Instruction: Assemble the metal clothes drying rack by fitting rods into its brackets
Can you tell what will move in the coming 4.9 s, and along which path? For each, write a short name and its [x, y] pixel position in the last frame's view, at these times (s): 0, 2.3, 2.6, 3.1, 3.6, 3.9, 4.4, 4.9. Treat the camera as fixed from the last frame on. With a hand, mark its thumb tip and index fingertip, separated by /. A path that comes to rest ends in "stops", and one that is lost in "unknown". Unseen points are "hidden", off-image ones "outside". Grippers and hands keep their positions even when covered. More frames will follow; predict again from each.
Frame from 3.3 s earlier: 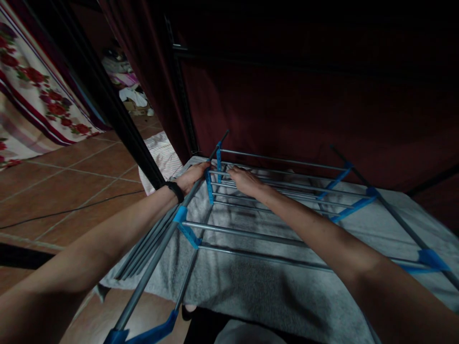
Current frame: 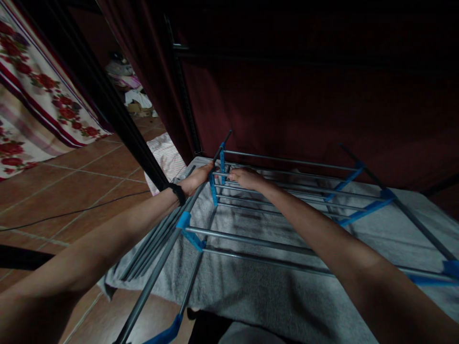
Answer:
metal drying rack with blue brackets: [288, 225] [282, 217] [277, 218] [277, 224] [276, 220] [277, 217] stops
left hand: [215, 162]/[219, 172] [216, 152]/[224, 164] [214, 148]/[222, 167] [224, 175]/[218, 175] [223, 177]/[216, 179] [226, 175]/[216, 176] [225, 174]/[211, 179] [221, 172]/[213, 176]

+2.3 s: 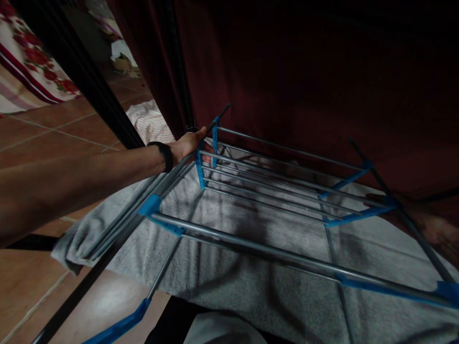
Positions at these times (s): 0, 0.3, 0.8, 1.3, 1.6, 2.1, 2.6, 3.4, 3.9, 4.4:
metal drying rack with blue brackets: [271, 212] [266, 212] [264, 219] [264, 214] [266, 212] [266, 214] [266, 211] [266, 212] [272, 215] [274, 218]
left hand: [205, 127]/[215, 144] [202, 121]/[211, 146] [210, 156]/[205, 155] [210, 159]/[201, 159] [213, 157]/[201, 157] [212, 155]/[195, 159] [208, 152]/[197, 156] [208, 156]/[197, 159] [197, 141]/[197, 156] [176, 172]/[185, 193]

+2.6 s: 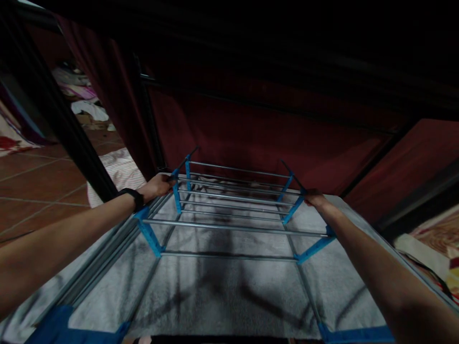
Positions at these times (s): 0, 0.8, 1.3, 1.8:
left hand: [180, 184]/[172, 189] [181, 188]/[172, 191] [171, 179]/[172, 189] [156, 202]/[163, 218]

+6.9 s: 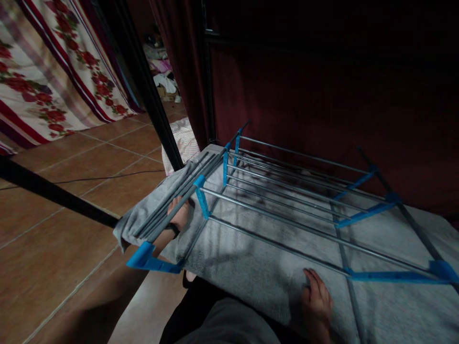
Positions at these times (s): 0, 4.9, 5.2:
right hand: [307, 289]/[306, 272] [333, 263]/[326, 262] [335, 259]/[330, 260]

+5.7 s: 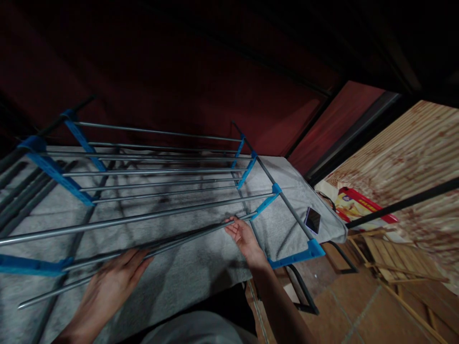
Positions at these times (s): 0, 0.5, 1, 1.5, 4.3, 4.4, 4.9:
gray metal rod: [156, 252] [155, 250] [168, 246] [180, 243] [193, 240] stops
left hand: [142, 263]/[149, 259] [146, 258]/[150, 256] [149, 257]/[152, 251] [136, 263]/[147, 257] [57, 267]/[68, 260] [55, 268]/[67, 260] [51, 267]/[67, 257]
right hand: [234, 220]/[232, 219] [235, 219]/[233, 218] [236, 222]/[236, 220] [234, 224]/[234, 223] [245, 227]/[244, 227] stops

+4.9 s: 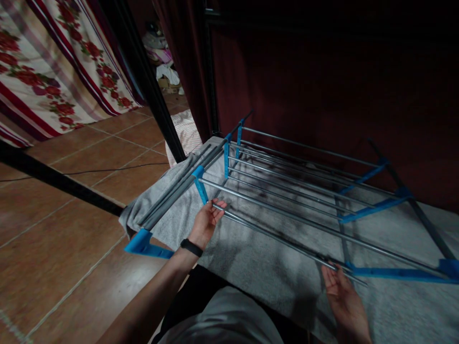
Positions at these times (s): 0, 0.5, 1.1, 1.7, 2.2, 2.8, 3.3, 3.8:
left hand: [212, 203]/[218, 201] [212, 203]/[217, 201] [214, 204]/[218, 203] [213, 204]/[217, 203] [213, 204]/[217, 204] [208, 208]/[215, 207] [207, 209]/[210, 206] [205, 208]/[209, 204]
right hand: [338, 269]/[337, 268] [339, 268]/[340, 266] [344, 267]/[342, 266] [346, 268]/[345, 265] [353, 269]/[350, 269] [376, 284]/[352, 271] [375, 292]/[367, 280] [369, 282]/[369, 272]

